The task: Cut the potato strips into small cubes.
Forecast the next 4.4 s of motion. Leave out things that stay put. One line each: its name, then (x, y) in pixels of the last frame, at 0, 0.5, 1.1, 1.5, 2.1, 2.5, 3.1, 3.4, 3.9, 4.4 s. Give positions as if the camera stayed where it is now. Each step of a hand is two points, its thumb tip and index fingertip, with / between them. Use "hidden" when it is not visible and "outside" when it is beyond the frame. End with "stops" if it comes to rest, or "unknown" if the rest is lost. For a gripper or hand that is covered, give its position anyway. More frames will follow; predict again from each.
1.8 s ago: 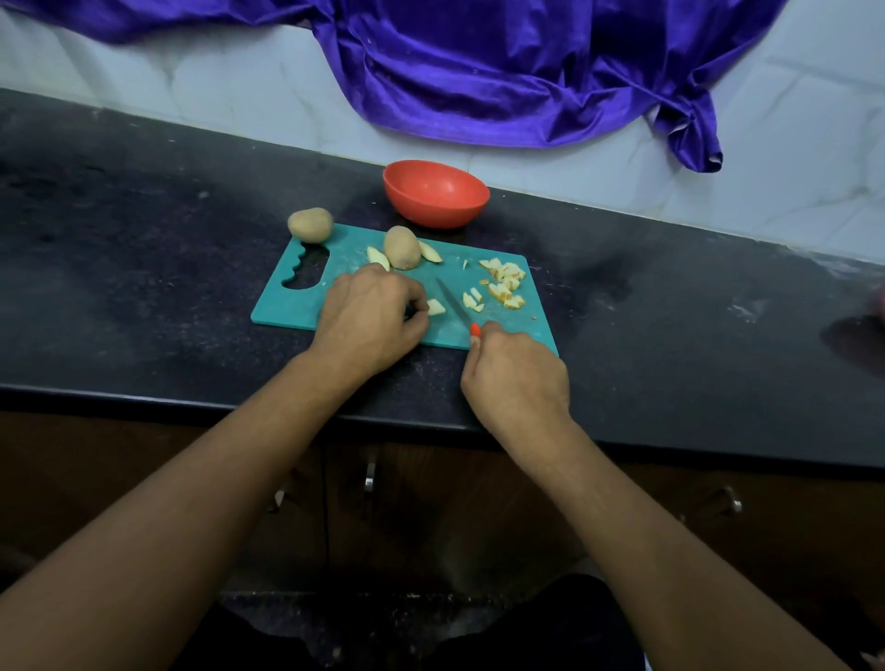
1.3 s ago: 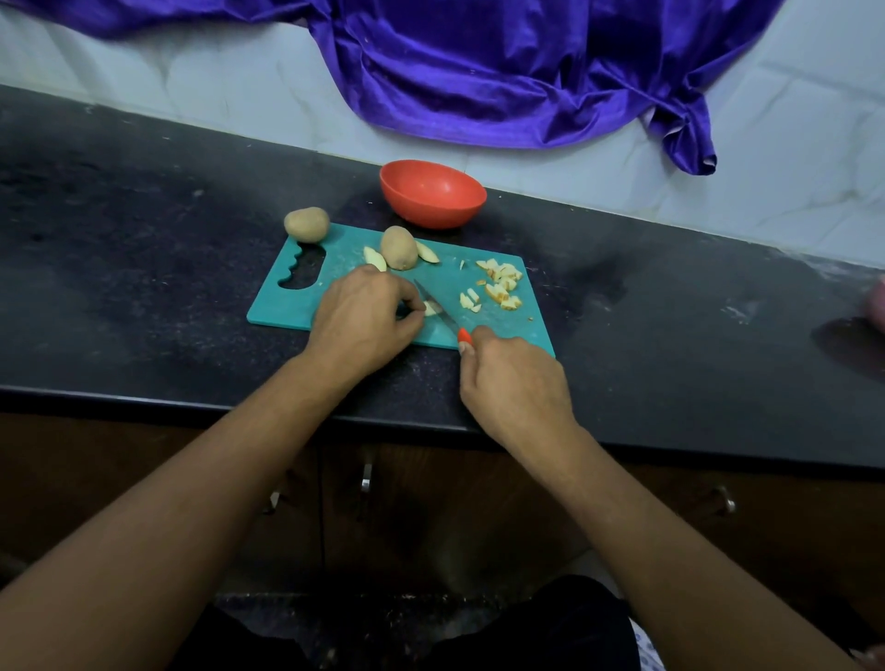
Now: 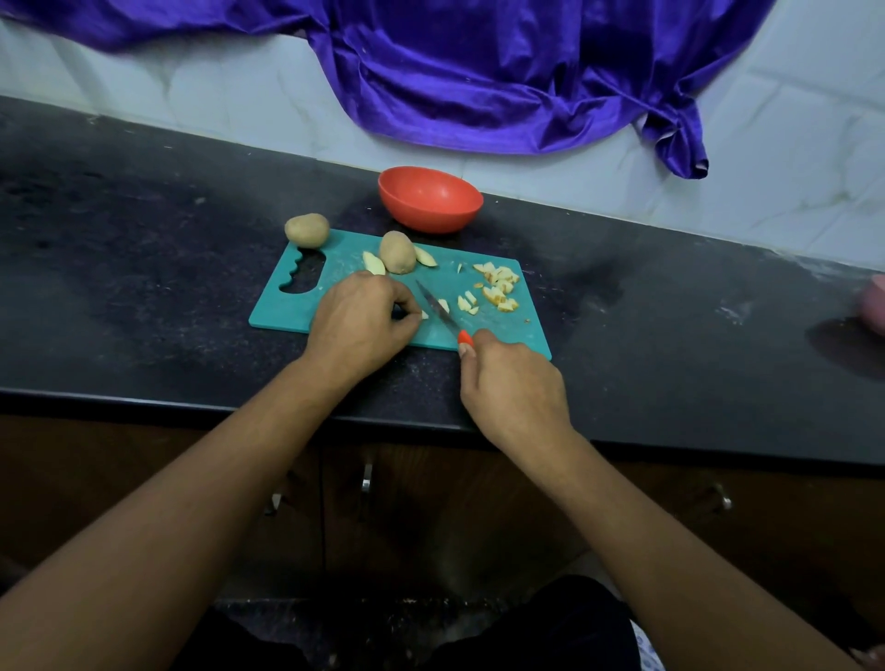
orange-handled knife: (452, 325) (443, 332) (446, 336) (485, 322) (489, 305) (494, 297) (494, 298) (483, 305) (465, 314) (456, 311)
potato strip: (425, 256) (425, 256) (425, 256) (425, 256) (425, 256) (435, 261) (442, 304) (432, 305) stops
left hand: (415, 308)/(415, 310) (413, 310)/(415, 311) (398, 297)/(400, 288) (385, 304)/(397, 292) (395, 297)/(402, 290) (417, 259)/(422, 247) (444, 302)/(438, 305) (432, 306)/(430, 297) (421, 301)/(428, 293) (420, 303)/(429, 296)
right hand: (461, 338)/(473, 351) (454, 342)/(467, 354) (456, 345)/(468, 364) (495, 330)/(509, 338) (500, 314)/(511, 334) (507, 315)/(512, 328) (505, 314)/(510, 332) (493, 320)/(502, 337) (474, 323)/(483, 345) (463, 320)/(474, 336)

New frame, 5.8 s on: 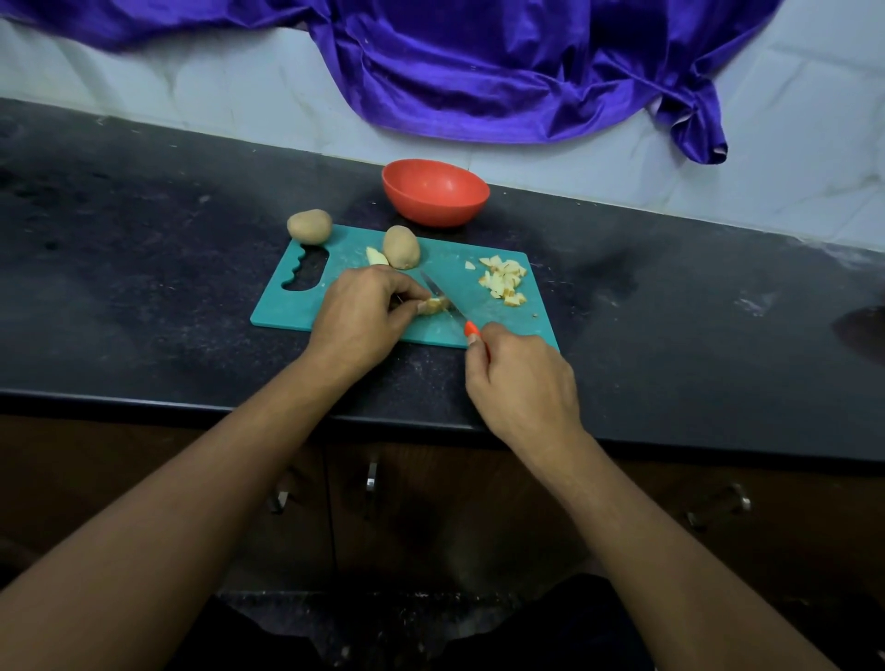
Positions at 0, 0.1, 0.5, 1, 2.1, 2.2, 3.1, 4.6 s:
orange-handled knife: (459, 317) (457, 323) (459, 318) (459, 317) (455, 320) (451, 323) (446, 331) (468, 310)
left hand: (425, 300)/(429, 291) (426, 301)/(431, 292) (427, 302)/(426, 295) (427, 304)/(424, 297) (424, 306)/(421, 299) (422, 306)/(422, 300) (416, 305)/(420, 302) (365, 262)/(371, 250)
right hand: (469, 330)/(480, 353) (468, 332)/(479, 355) (471, 332)/(483, 351) (471, 330)/(483, 351) (465, 335)/(476, 351) (462, 337)/(474, 349) (454, 340)/(469, 357) (482, 321)/(494, 342)

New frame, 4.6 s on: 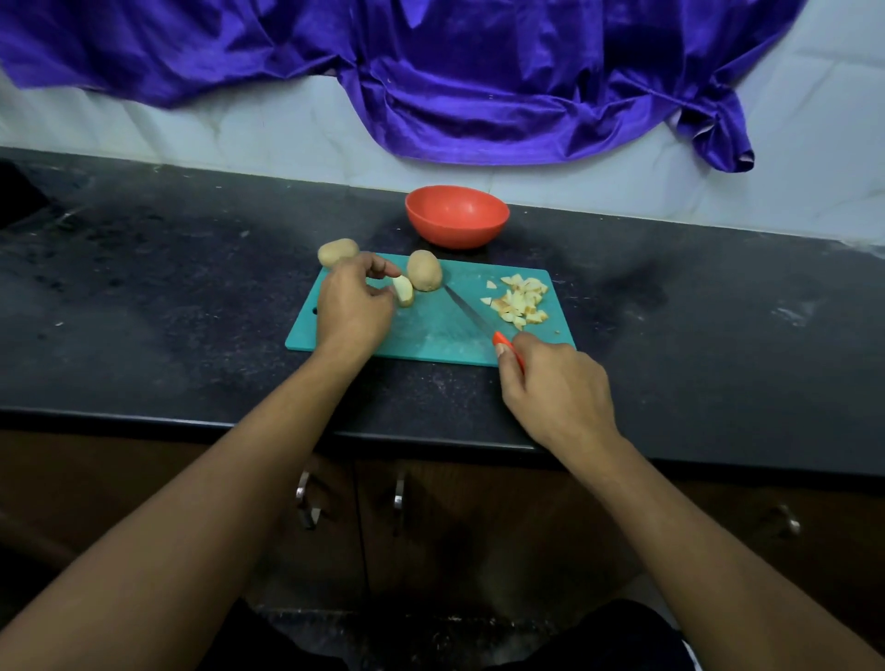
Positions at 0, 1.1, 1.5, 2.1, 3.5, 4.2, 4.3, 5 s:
orange-handled knife: (488, 329) (498, 324) (486, 329) (480, 335) (475, 347) (484, 343) (484, 340) (474, 339)
potato strip: (402, 289) (448, 329) (444, 325) stops
left hand: (390, 286)/(395, 274) (441, 333)/(441, 314) (440, 328)/(439, 312) (438, 328)/(437, 312) (441, 327)/(437, 313) stops
right hand: (502, 340)/(516, 359) (507, 338)/(519, 354) (493, 345)/(505, 353) (489, 350)/(503, 360) (484, 358)/(499, 368) (489, 355)/(503, 369) (490, 354)/(505, 368) (482, 356)/(498, 366)

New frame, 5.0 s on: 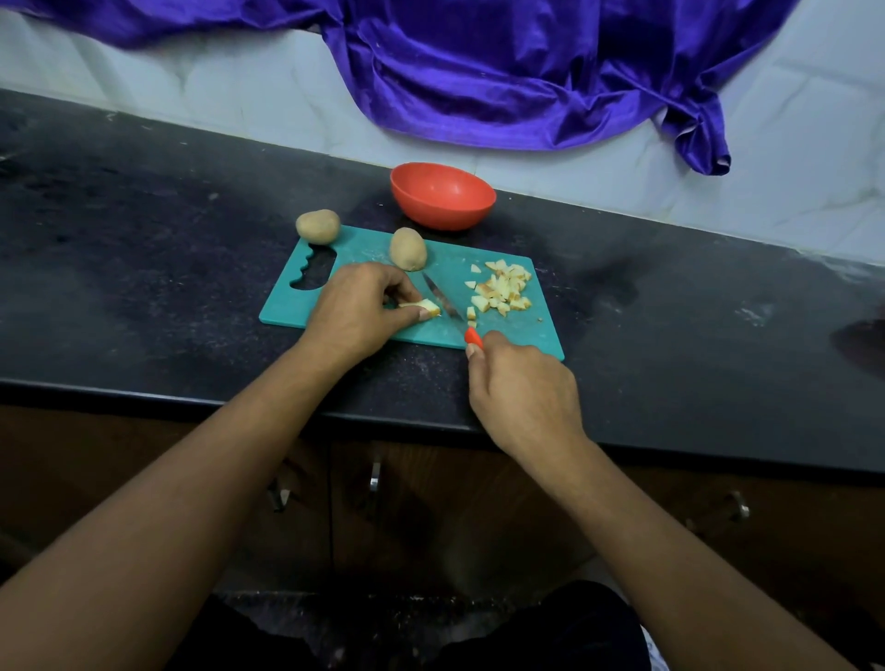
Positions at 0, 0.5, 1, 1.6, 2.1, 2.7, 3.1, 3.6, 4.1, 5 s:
orange-handled knife: (460, 322) (452, 312) (466, 318) (446, 324) (448, 323) (446, 325) (450, 321) (442, 331) stops
left hand: (430, 310)/(418, 300) (420, 313)/(422, 300) (426, 311)/(419, 303) (424, 314)/(421, 303) (425, 314)/(421, 303) (425, 313)/(418, 305) (419, 314)/(419, 301) (420, 314)/(417, 305) (418, 311)/(415, 305) (411, 313)/(409, 310)
right hand: (468, 340)/(482, 351) (457, 327)/(471, 346) (468, 334)/(481, 349) (453, 334)/(469, 345) (455, 338)/(471, 349) (454, 344)/(471, 346) (455, 338)/(471, 352) (449, 345)/(466, 352) (451, 342)/(467, 357) (451, 344)/(466, 360)

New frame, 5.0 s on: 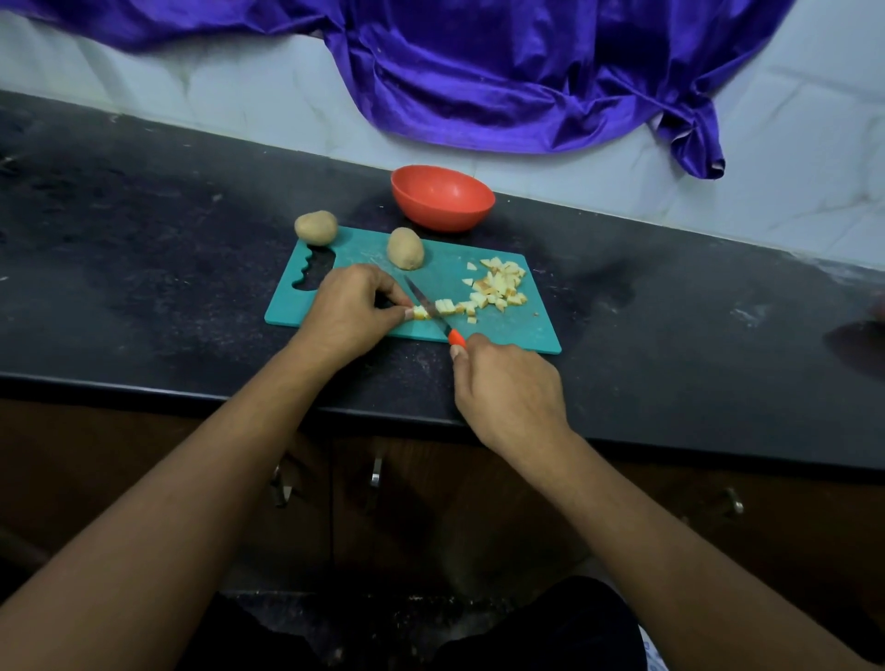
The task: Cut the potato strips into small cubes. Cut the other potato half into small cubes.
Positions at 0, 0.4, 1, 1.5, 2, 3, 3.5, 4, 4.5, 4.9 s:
orange-handled knife: (444, 325) (438, 331) (437, 337) (485, 307) (495, 280) (486, 278) stops
potato half: (405, 249) (405, 249) (405, 249) (405, 249) (405, 249) (410, 246) (415, 275) (418, 293) (420, 275) (419, 280)
left hand: (412, 311)/(411, 309) (415, 314)/(413, 311) (378, 293)/(390, 283) (380, 294)/(394, 285) (380, 299)/(396, 289) (418, 261)/(408, 246) (424, 290)/(424, 246) (419, 307)/(424, 259) (421, 265)/(419, 259) (420, 249)/(411, 258)
right hand: (451, 342)/(466, 358) (445, 343)/(462, 356) (444, 348)/(462, 372) (501, 317)/(514, 325) (513, 288)/(526, 300) (501, 297)/(510, 317) stops

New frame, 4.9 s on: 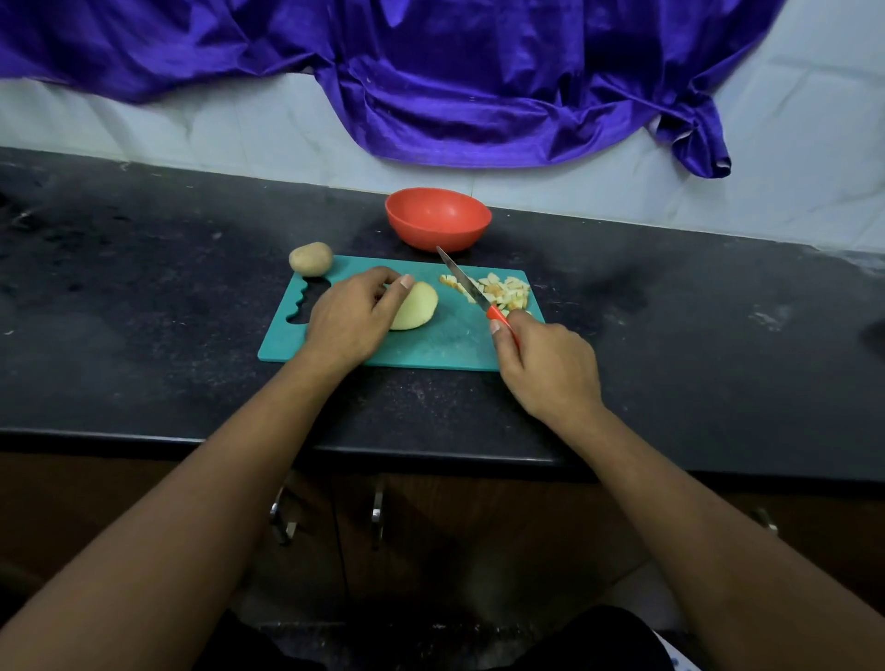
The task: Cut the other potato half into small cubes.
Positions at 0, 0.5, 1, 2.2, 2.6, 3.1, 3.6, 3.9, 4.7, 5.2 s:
orange-handled knife: (481, 300) (481, 300) (483, 303) (425, 292) (429, 290) (410, 284) (425, 304) (437, 310) (471, 327) (487, 314)
potato half: (412, 306) (417, 301) (419, 324) (417, 315) (421, 316) (413, 312) (420, 314) (423, 316) (402, 297) hidden
thin potato slice: hidden hidden hidden hidden hidden hidden hidden hidden (448, 309) (460, 293)
left hand: (410, 275)/(404, 284) (415, 316)/(420, 287) (424, 326)/(421, 302) (421, 323)/(413, 301) (418, 322)/(415, 298) (413, 317)/(415, 297) (417, 322)/(414, 296) (418, 322)/(415, 297) (406, 297)/(400, 271) (468, 303)/(452, 283)
right hand: (497, 318)/(511, 344) (497, 319)/(511, 345) (497, 320)/(510, 346) (433, 312)/(455, 311) (445, 302)/(462, 312) (409, 316)/(430, 315) (432, 343)/(439, 341) (436, 358)/(444, 356) (478, 349)/(488, 374) (493, 343)/(505, 374)

